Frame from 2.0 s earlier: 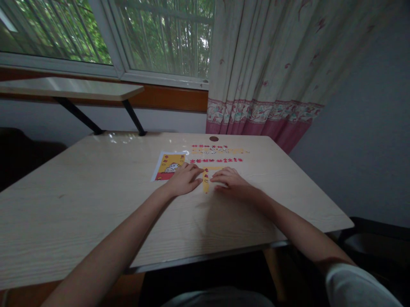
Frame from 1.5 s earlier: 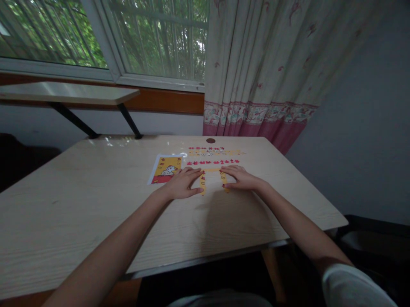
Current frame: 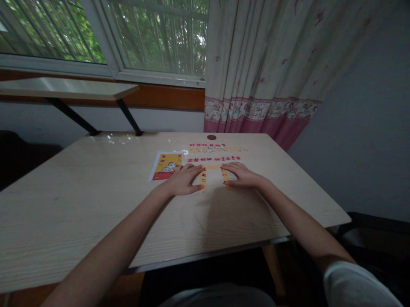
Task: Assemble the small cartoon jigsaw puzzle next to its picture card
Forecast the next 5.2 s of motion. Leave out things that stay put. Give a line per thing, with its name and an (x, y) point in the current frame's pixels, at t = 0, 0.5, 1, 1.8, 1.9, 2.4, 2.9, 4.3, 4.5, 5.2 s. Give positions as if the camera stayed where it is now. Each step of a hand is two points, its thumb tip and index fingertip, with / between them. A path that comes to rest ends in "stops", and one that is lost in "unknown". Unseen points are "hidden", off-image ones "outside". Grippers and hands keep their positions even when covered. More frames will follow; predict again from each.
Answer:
red jigsaw piece: (233, 158) (233, 158) (233, 158) (233, 158) (233, 158) (234, 159) (238, 162) (208, 186) (204, 193) (204, 194)
left hand: (203, 186)/(205, 169) (202, 186)/(202, 169) (203, 186)/(202, 169) (195, 178)/(193, 170) (195, 179)/(192, 170) (194, 179)/(192, 171) (196, 176)/(194, 171) (200, 182)/(202, 173) (199, 185)/(202, 174) (202, 191)/(202, 174)
right hand: (225, 185)/(220, 168) (227, 186)/(222, 167) (227, 187)/(222, 168) (244, 163)/(243, 156) (242, 163)/(241, 157) (236, 164)/(234, 162) (234, 168)/(235, 167) (213, 186)/(214, 186) (211, 193)/(211, 193) (211, 195)/(209, 195)

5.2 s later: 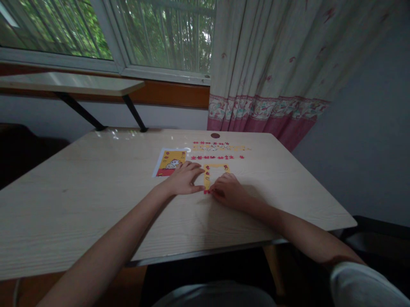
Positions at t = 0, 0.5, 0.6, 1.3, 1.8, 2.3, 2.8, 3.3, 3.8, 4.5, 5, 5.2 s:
red jigsaw piece: (227, 157) (227, 157) (227, 157) (227, 158) (237, 165) (224, 182) (221, 173) (224, 175) (233, 187) (232, 188) (231, 190) (231, 191)
left hand: (204, 188)/(205, 172) (205, 189)/(204, 172) (205, 189)/(204, 172) (205, 184)/(205, 169) (211, 178)/(213, 178) (219, 182)/(220, 183) (218, 172)/(217, 174) (220, 174)/(219, 176) (217, 185)/(221, 186) (223, 199)/(230, 194) stops
right hand: (214, 193)/(212, 193) (212, 194)/(210, 194) (214, 191)/(211, 189) (228, 160)/(227, 158) (235, 167)/(237, 165) (223, 182)/(222, 176) (225, 177)/(228, 179) (225, 178)/(226, 173) (236, 188)/(235, 185) (235, 192)/(233, 187) stops

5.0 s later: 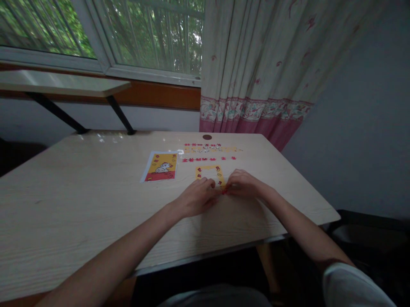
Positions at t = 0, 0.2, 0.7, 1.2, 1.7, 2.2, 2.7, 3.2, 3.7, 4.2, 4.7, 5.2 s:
left hand: (215, 201)/(221, 195) (216, 201)/(221, 196) (217, 201)/(221, 198) (215, 199)/(220, 194) (215, 198)/(219, 191) (198, 191)/(199, 171) stops
right hand: (227, 192)/(227, 190) (228, 192)/(227, 190) (229, 193)/(226, 191) (227, 192)/(226, 190) (226, 190)/(225, 189) (221, 191)/(217, 169) (222, 191)/(217, 170) (221, 190)/(217, 169) (221, 189)/(217, 168) (221, 189)/(216, 168) (221, 189)/(217, 168) (222, 184)/(218, 169)

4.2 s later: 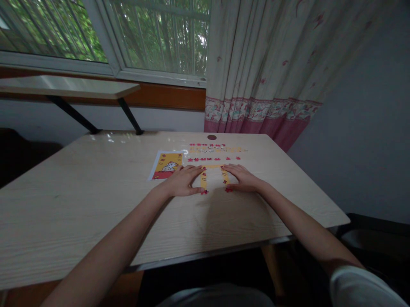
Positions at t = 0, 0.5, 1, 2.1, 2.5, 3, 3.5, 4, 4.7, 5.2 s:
red jigsaw piece: (238, 159) (238, 159) (238, 159) (230, 169) (210, 179) (205, 177) (205, 191) (203, 195) stops
left hand: (204, 190)/(205, 170) (204, 190)/(205, 170) (204, 190)/(204, 171) (204, 190)/(207, 187) (208, 182)/(208, 183) (201, 179)/(202, 182) (197, 186)/(198, 187) (194, 199)/(201, 200) (193, 198)/(201, 196) (193, 198)/(202, 195)
right hand: (226, 188)/(221, 168) (226, 188)/(221, 168) (227, 184)/(222, 168) (231, 168)/(231, 167) (211, 180)/(211, 177) (211, 180)/(210, 175) (209, 194)/(208, 191) (208, 200)/(207, 195) stops

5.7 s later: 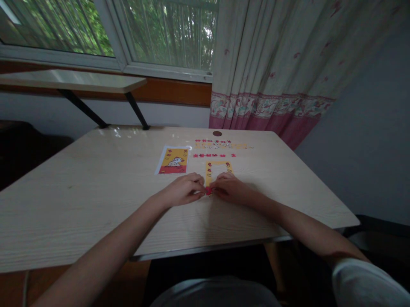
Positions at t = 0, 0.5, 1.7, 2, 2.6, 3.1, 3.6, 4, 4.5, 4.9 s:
left hand: (201, 195)/(206, 196) (201, 192)/(205, 193) (208, 190)/(208, 173) stops
right hand: (215, 191)/(209, 191) (215, 193)/(210, 194) (231, 186)/(226, 165) (230, 186)/(226, 165) (232, 178)/(226, 164) (236, 184)/(231, 165) (235, 181)/(231, 165) (223, 158)/(221, 156) (217, 157)/(215, 157) (215, 158)/(214, 157)

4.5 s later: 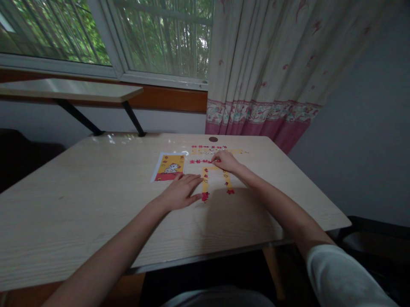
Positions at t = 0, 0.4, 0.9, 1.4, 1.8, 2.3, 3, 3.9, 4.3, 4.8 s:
red jigsaw piece: (211, 161) (211, 161) (214, 163) (212, 187) (210, 179) (211, 182) (206, 203) stops
left hand: (202, 196)/(204, 180) (203, 195)/(204, 180) (201, 192)/(204, 180) (209, 188)/(210, 192) (205, 181)/(205, 185) (208, 183)/(208, 187) (201, 195)/(204, 186) (202, 201)/(205, 189) (202, 200)/(205, 190) (204, 199)/(206, 187)
right hand: (213, 162)/(212, 162) (211, 163)/(210, 162) (215, 165)/(214, 164) (213, 188)/(214, 186) (217, 180)/(216, 179) (215, 182)/(215, 182) (213, 204)/(212, 205) (211, 205)/(209, 203) (212, 206)/(210, 205) (226, 182)/(224, 177)

